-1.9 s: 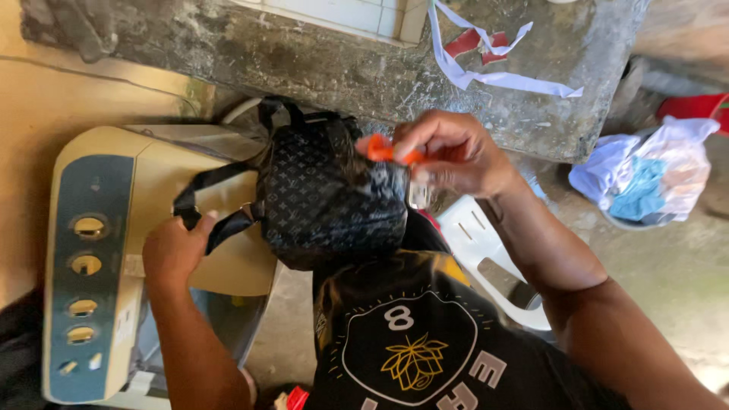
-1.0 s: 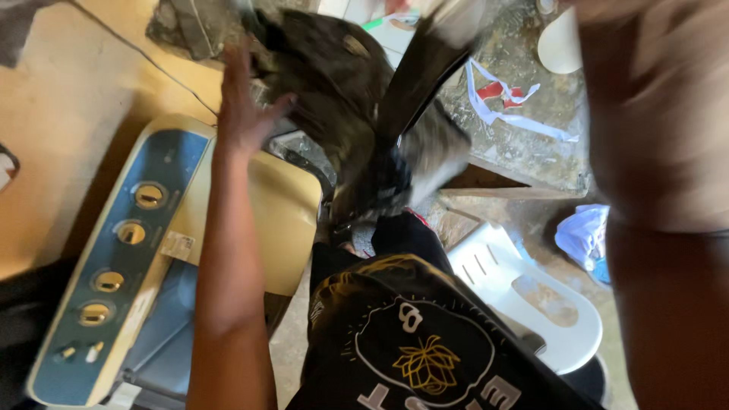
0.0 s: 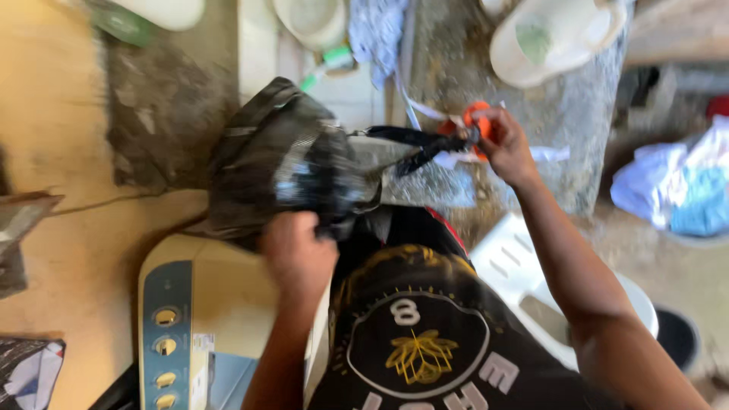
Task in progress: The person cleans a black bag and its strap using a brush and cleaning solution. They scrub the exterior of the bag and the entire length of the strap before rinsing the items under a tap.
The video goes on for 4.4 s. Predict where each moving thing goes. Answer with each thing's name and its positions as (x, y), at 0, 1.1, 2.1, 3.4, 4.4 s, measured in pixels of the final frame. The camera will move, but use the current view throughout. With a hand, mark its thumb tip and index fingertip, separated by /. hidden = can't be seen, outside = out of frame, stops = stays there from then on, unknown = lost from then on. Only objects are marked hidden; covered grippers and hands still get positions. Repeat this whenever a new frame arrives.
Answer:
black monogram bag with straps: (290, 165) (309, 156) (322, 163) (338, 155) (333, 158)
orange scrub brush: (476, 128) (449, 153) (433, 164) (553, 140) (463, 175)
left hand: (314, 228)/(309, 218) (380, 197)/(365, 187) (365, 202)/(355, 189) (411, 180)/(388, 192) (411, 173)/(396, 179)
right hand: (476, 138)/(477, 117) (438, 174)/(438, 143) (422, 205)/(427, 188) (538, 152)/(533, 154) (460, 196)/(459, 182)

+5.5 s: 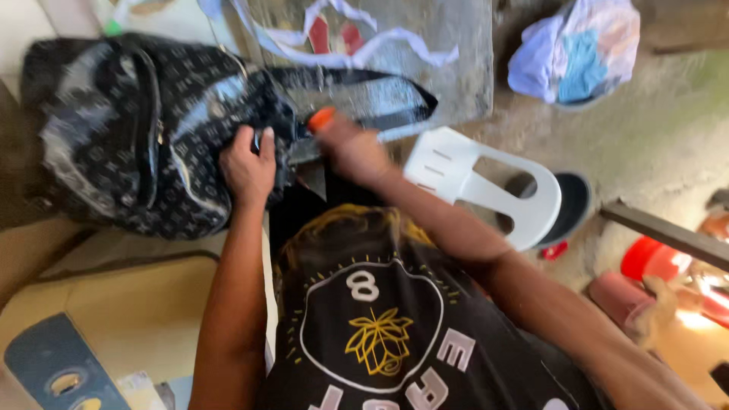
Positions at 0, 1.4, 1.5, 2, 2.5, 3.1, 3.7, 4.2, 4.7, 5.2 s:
black monogram bag with straps: (154, 134) (154, 133) (158, 130) (154, 135) (179, 151) (196, 160) (197, 164) (197, 163) (169, 162) (172, 140)
orange scrub brush: (323, 122) (424, 29) outside outside outside outside outside outside (318, 15) (413, 105)
left hand: (274, 135)/(259, 151) (259, 147)/(246, 158) (259, 147)/(246, 159) (255, 150)/(247, 169) (280, 146)/(271, 161) (288, 151)/(279, 163) (291, 152)/(282, 161) (291, 149)/(282, 162) (304, 141)/(268, 128) (307, 134)/(282, 131)
right hand: (353, 150)/(342, 134) (425, 26)/(441, 17) outside unknown

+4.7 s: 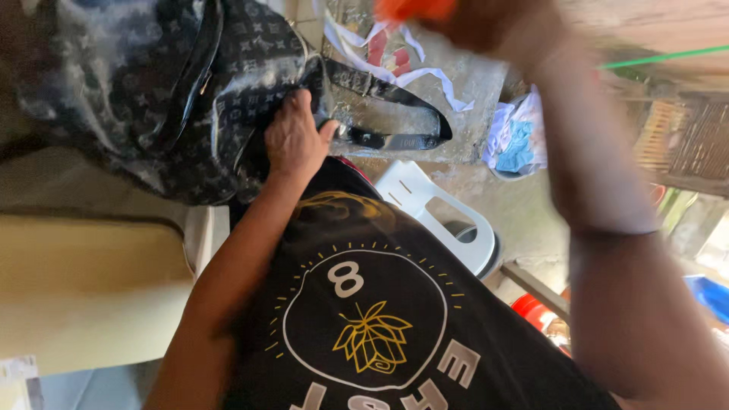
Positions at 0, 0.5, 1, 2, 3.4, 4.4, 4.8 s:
black monogram bag with straps: (177, 91) (200, 68) (226, 76) (260, 74) (260, 63) (276, 80) (229, 94)
orange scrub brush: (412, 9) (436, 123) (381, 137) (473, 109) (376, 108) (497, 112) (352, 141)
left hand: (336, 121)/(304, 95) (341, 116)/(317, 104) (340, 118)/(319, 108) (359, 130)/(342, 132) (349, 140)/(346, 132) (405, 143)/(400, 142) (340, 164)/(340, 153)
right hand: (405, 66)/(418, 26) (420, 142)/(437, 137) (403, 140)/(416, 130) (464, 125)/(476, 115) (390, 115)/(399, 85) (494, 113)/(491, 113) (364, 158)/(362, 128)

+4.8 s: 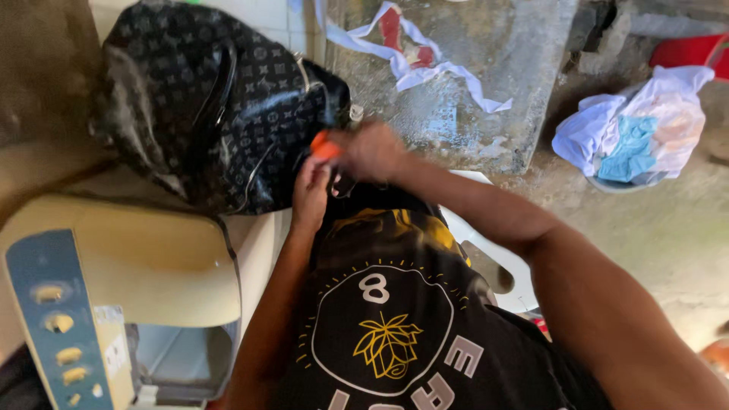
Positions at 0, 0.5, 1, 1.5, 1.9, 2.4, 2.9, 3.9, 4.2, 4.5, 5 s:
black monogram bag with straps: (219, 108) (221, 118) (213, 104) (220, 95) (223, 76) (298, 167) (239, 196) (239, 243) (270, 238) (317, 200) (330, 173)
orange scrub brush: (326, 146) (361, 91) (427, 54) (453, 106) (464, 97) (454, 100) (333, 81) (286, 209) (327, 217) (366, 184) (381, 120)
left hand: (328, 168)/(330, 157) (344, 172)/(325, 153) (354, 150)/(330, 127) (379, 87)/(350, 73) (363, 13)/(364, 9) (227, 25)/(246, 23) (207, 256)/(228, 254) (176, 285)/(171, 297) (212, 237)/(189, 240) (256, 109)/(230, 123) (277, 40)/(258, 59)
right hand: (338, 162)/(337, 133) (353, 115)/(358, 85) (414, 53)/(422, 54) (452, 97)/(455, 108) (466, 89)/(466, 99) (453, 92)/(455, 98) (335, 123)/(335, 95) (302, 232)/(298, 217) (329, 240)/(332, 223) (359, 208)/(369, 196) (370, 154)/(392, 135)

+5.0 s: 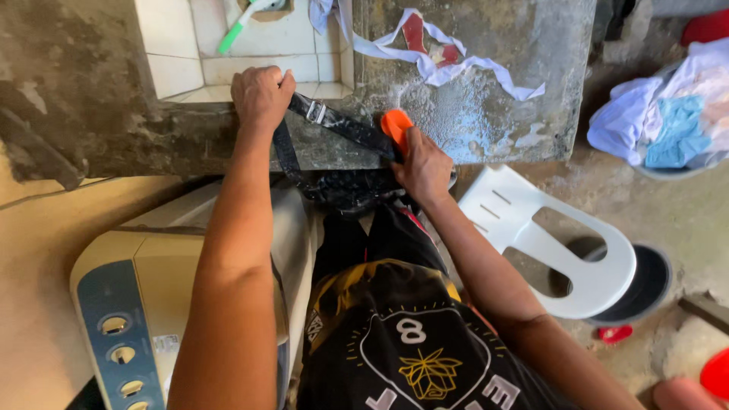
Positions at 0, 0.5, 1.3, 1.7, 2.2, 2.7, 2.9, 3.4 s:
black monogram bag with straps: (353, 188) (341, 183) (342, 187) (354, 187) (340, 186) (334, 189) stops
orange scrub brush: (398, 129) (305, 96) (374, 143) (458, 153) (358, 143) (371, 153) (352, 136) (385, 139)
left hand: (290, 69)/(274, 89) (299, 75)/(290, 94) (298, 80)/(290, 99) (294, 79)/(281, 100) (293, 78)/(282, 94) (293, 79)/(285, 97) stops
right hand: (391, 164)/(411, 142) (313, 121)/(332, 97) (367, 163)/(383, 149) (439, 169)/(458, 163) (355, 161)/(364, 140) (359, 162)/(373, 147) (347, 147)/(358, 128) (370, 177)/(379, 142)

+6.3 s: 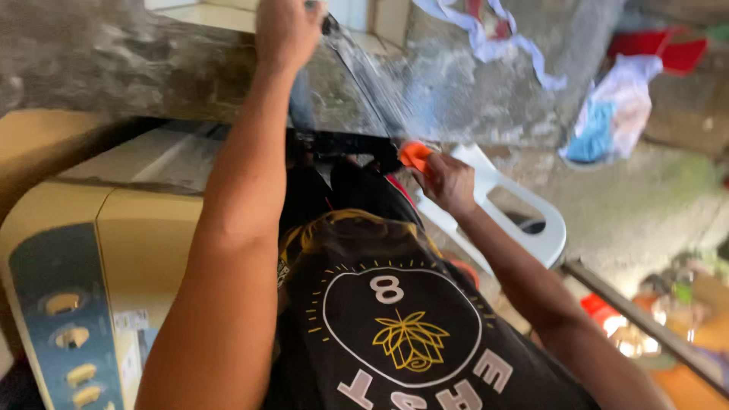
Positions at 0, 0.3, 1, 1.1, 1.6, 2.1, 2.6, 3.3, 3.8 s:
black monogram bag with straps: hidden (338, 140) (347, 137) (349, 139) (350, 170) (345, 172) (327, 153) (327, 149) (313, 144)
orange scrub brush: (417, 156) (366, 56) outside (383, 29) (392, 166) (403, 155) (403, 47) (395, 56) (313, 74)
right hand: (411, 163)/(426, 156) (360, 75)/(382, 64) (363, 5)/outside (372, 75)/(378, 36) (394, 180)/(382, 140) (409, 169)/(397, 130) (390, 80)/(421, 53) (378, 83)/(411, 59) (324, 98)/(327, 80)

